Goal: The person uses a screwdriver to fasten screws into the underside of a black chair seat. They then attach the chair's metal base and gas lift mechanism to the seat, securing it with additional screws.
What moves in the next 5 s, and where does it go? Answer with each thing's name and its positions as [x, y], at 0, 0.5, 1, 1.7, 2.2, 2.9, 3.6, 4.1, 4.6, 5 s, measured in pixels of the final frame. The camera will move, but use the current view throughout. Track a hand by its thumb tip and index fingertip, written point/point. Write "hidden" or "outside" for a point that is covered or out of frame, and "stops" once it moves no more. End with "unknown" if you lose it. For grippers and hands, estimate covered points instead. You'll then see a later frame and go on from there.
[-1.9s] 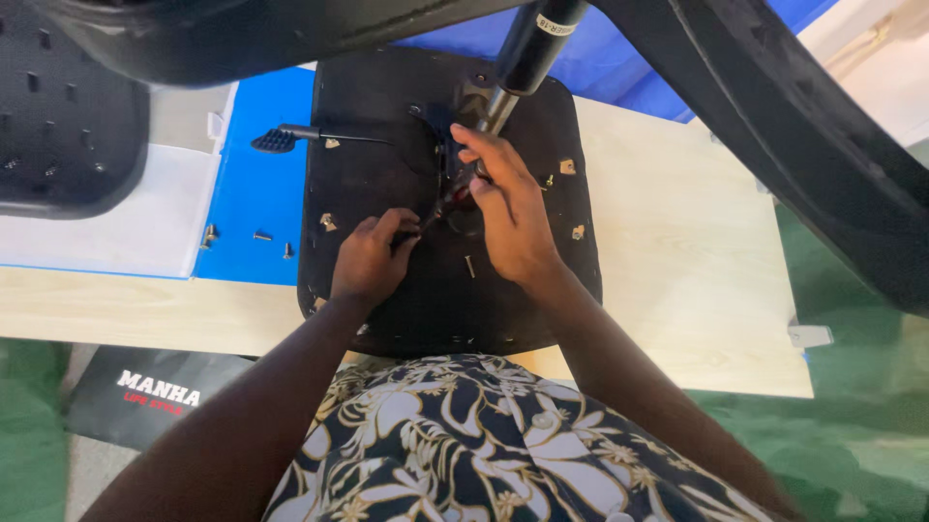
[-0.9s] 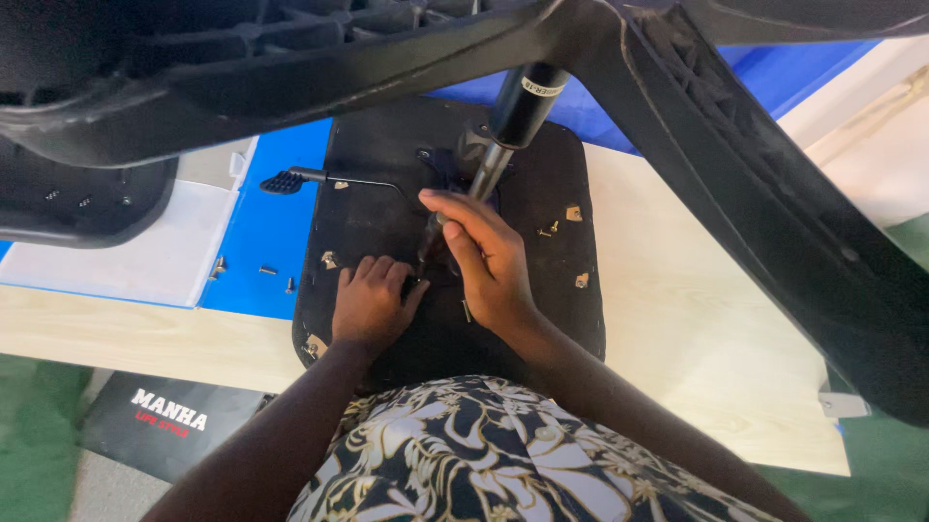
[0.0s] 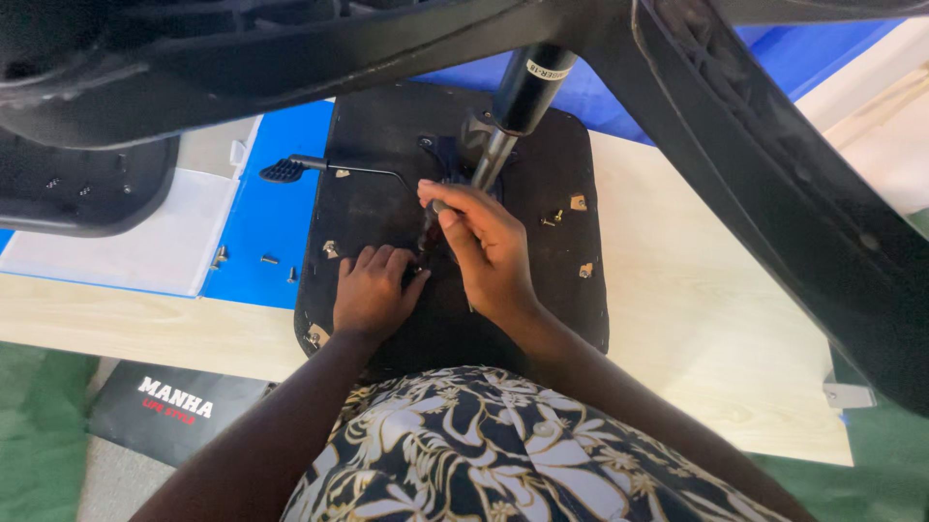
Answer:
left hand: [425, 275]/[409, 260] [423, 275]/[412, 260] [424, 278]/[413, 263] [421, 272]/[411, 256] [390, 250]/[390, 227] [415, 281]/[404, 258] [413, 279]/[405, 264] stops

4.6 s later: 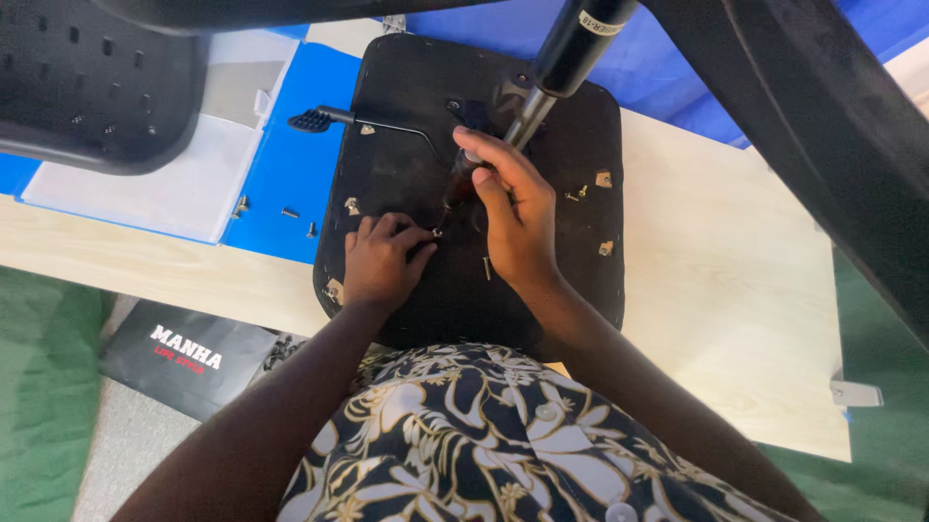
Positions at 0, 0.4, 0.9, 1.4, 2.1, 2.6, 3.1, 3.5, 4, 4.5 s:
right hand: [478, 171]/[461, 139] [469, 186]/[463, 148] [474, 180]/[460, 146] [476, 177]/[458, 141] [461, 178]/[455, 145] [454, 185]/[453, 151] [458, 182]/[458, 147] [463, 179]/[461, 145] [458, 177]/[456, 137] [455, 175]/[452, 140]

